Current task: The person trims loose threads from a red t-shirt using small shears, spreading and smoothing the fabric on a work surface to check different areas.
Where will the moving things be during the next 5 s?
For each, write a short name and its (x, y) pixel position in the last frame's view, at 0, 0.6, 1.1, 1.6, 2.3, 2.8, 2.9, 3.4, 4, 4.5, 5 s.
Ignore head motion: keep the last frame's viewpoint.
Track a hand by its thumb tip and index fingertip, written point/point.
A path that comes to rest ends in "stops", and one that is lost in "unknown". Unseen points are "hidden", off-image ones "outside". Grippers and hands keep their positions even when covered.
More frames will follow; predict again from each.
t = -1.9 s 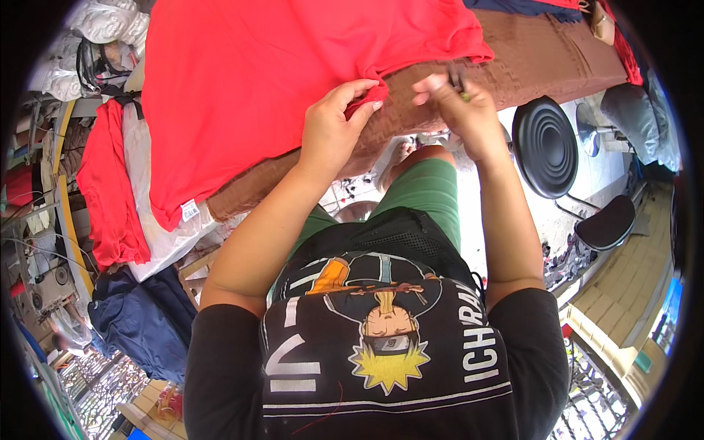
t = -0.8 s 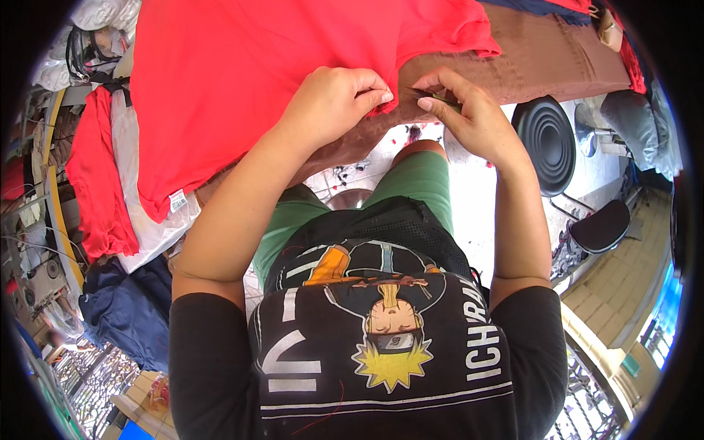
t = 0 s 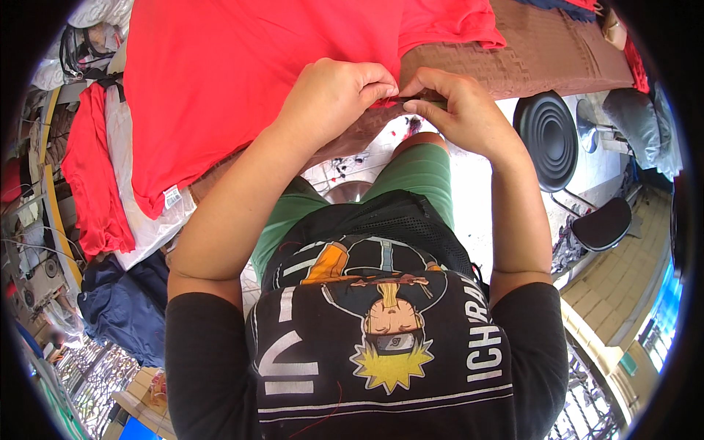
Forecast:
red t-shirt: (251, 64) (251, 63) (254, 49) (254, 49) (256, 25) (255, 34) (257, 35) (256, 38) outside outside hidden
small thread shears: (418, 100) (415, 98) (473, 86) (528, 74) (452, 54) (451, 60) (444, 65) (394, 91) (523, 66) (510, 79) hidden
left hand: (387, 89)/(384, 83) (383, 82)/(384, 79) (295, 160)/(306, 150) (374, 65)/(391, 55) (353, 113)/(343, 100) (354, 70)/(353, 68) (352, 65)/(355, 68) (367, 74)/(366, 82) (454, 12)/outside (416, 30)/(417, 3) unknown
right hand: (410, 104)/(409, 94) (408, 106)/(412, 92) (476, 95)/(470, 73) (502, 74)/(501, 59) (418, 44)/(426, 67) (413, 55)/(407, 65) (415, 61)/(417, 59) (399, 105)/(405, 83) (495, 55)/(505, 51) (491, 63)/(505, 43) unknown

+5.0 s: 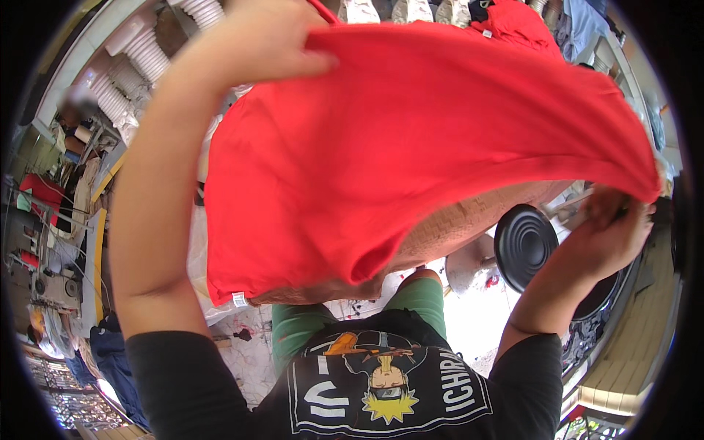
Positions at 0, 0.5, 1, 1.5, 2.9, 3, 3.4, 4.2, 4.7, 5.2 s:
red t-shirt: (363, 137) (282, 147) (316, 225) (311, 228) (317, 217) (320, 216) (318, 217) (314, 215) (314, 214) (303, 237)
small thread shears: (619, 211) (521, 2) (491, 194) (447, 154) (405, 220) (409, 222) (410, 223) (393, 230) (391, 227) (385, 244)
left hand: (323, 66)/(313, 37) (143, 105)/(121, 72) (301, 321)/(302, 288) (280, 245)/(277, 241) (375, 241)/(369, 219) (377, 243)/(371, 224) (372, 235)/(369, 229) (369, 230)/(368, 228) (370, 229)/(369, 228) (272, 243)/(290, 257)
right hand: (647, 185)/(637, 166) (499, 3)/(501, 11) (475, 202)/(470, 192) (424, 149)/(426, 155) (390, 226)/(388, 217) (394, 229)/(390, 221) (396, 231)/(392, 223) (384, 239)/(389, 232) (381, 235)/(387, 229) (368, 259)/(367, 247)

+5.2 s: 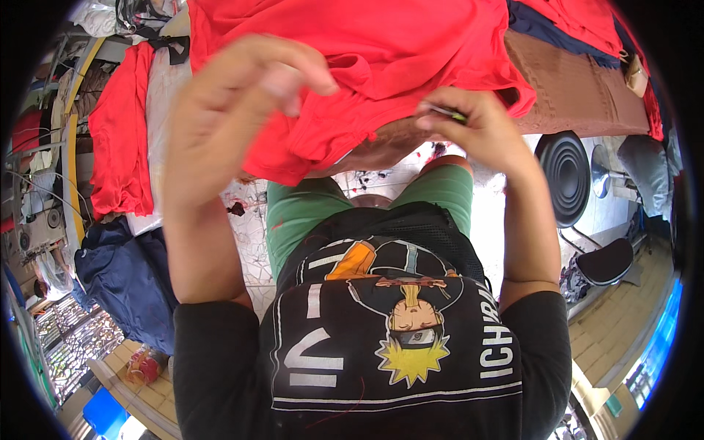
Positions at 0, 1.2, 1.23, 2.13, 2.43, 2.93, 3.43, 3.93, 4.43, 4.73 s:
red t-shirt: (352, 60) (332, 73) (331, 74) (328, 77) (329, 77) (332, 76) (329, 77) (328, 80) (335, 77) (334, 77)
small thread shears: (449, 113) (407, 116) (409, 116) (383, 130) (381, 132) (394, 127) (392, 132) (398, 124) stops
left hand: (283, 66)/(317, 99) (357, 121)/(350, 126) (357, 121)/(350, 126) (364, 122)/(355, 124) (364, 120)/(356, 123) (363, 119)/(356, 123) (356, 123)/(351, 126) (342, 149)/(348, 138) (348, 144)/(356, 137) (349, 138)/(351, 132)
right hand: (422, 129)/(420, 111) (394, 122)/(387, 112) (394, 123)/(388, 112) (387, 139)/(392, 126) (381, 140)/(389, 128) (388, 138)/(390, 126) (384, 142)/(385, 130) (383, 132)/(382, 117) stops

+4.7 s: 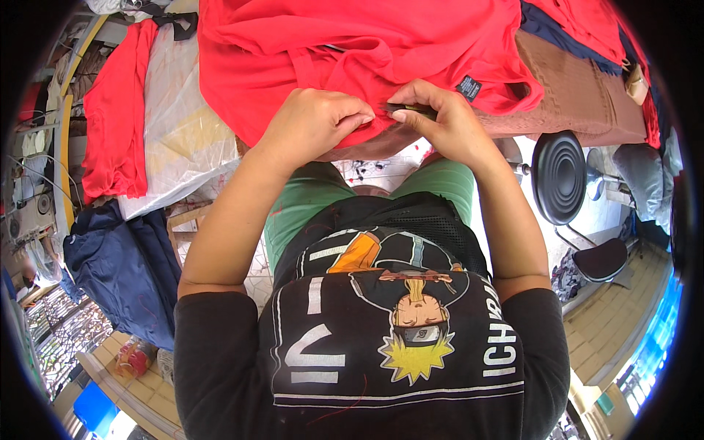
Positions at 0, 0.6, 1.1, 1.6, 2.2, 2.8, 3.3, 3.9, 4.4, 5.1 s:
small thread shears: (411, 109) (401, 113) (435, 125) (431, 152) (422, 89) (414, 104) (421, 111) (424, 112) (418, 117) (451, 97)
left hand: (362, 119)/(364, 113) (365, 111)/(362, 104) (311, 113)/(309, 133) (355, 110)/(365, 87) (368, 101)/(373, 90) (374, 113)/(375, 107) (376, 101)/(379, 99) (379, 97)/(381, 100) (387, 107)/(385, 108) (280, 90)/(290, 126)
right hand: (397, 116)/(395, 105) (397, 123)/(393, 109) (405, 137)/(410, 122) (396, 165)/(391, 159) (393, 98)/(391, 84) (393, 110)/(399, 99) (414, 123)/(420, 99) (417, 123)/(419, 106) (417, 128)/(415, 111) (438, 112)/(440, 86)

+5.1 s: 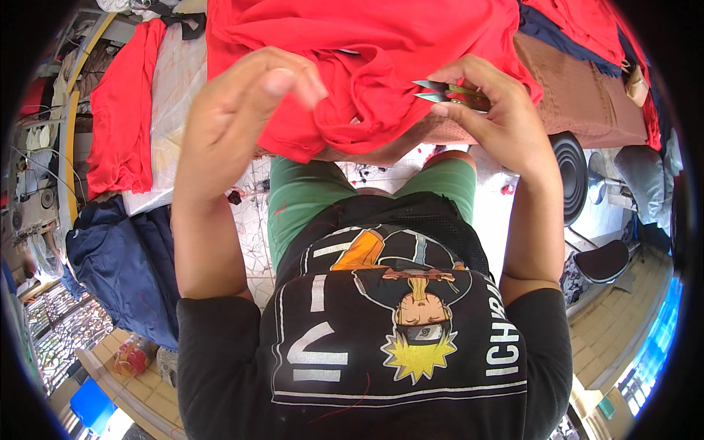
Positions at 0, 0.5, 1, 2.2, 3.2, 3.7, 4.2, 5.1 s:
small thread shears: (451, 95) (414, 107) (437, 89) (427, 87) (407, 108) (430, 113) (405, 110) (426, 110)
left hand: (288, 81)/(296, 117) (362, 124)/(355, 109) (350, 109)/(351, 102) (373, 95)/(372, 91) (373, 88)/(372, 89) (295, 120)/(323, 141) (357, 91)/(371, 77) (370, 119)/(374, 104)
right hand: (438, 109)/(440, 84) (389, 116)/(392, 114) (406, 94)/(403, 95) (404, 93)/(406, 84) (396, 116)/(392, 99) (399, 123)/(399, 103) (383, 119)/(382, 120) (411, 119)/(409, 105)

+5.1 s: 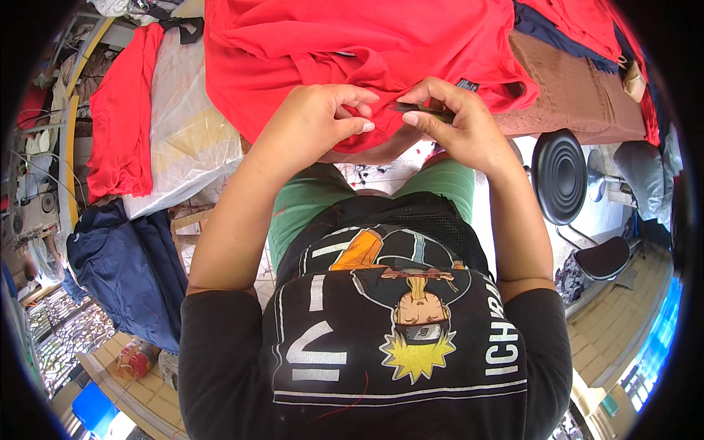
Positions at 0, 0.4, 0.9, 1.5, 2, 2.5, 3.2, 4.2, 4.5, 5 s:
red t-shirt: (354, 60) (355, 61) (354, 61) (353, 62) (351, 60) (349, 58) (355, 59) (360, 39) (359, 36) (344, 46)
small thread shears: (422, 110) (414, 116) (404, 116) (403, 117) (411, 91) (411, 96) (451, 80) (524, 44) (507, 45) (605, 84)
left hand: (367, 120)/(370, 105) (364, 110)/(365, 110) (367, 106)/(369, 107) (317, 118)/(305, 115) (351, 115)/(349, 95) (345, 92)/(349, 95) (304, 130)/(298, 118) (338, 64)/(347, 71) (352, 60)/(357, 67) (398, 156)/(408, 141)
right hand: (407, 119)/(405, 106) (400, 126)/(398, 114) (389, 126)/(389, 115) (374, 131)/(384, 113) (379, 99)/(383, 102) (386, 102)/(399, 91) (426, 88)/(445, 76) (487, 44)/(490, 51) (474, 40)/(475, 46) (583, 64)/(585, 55)

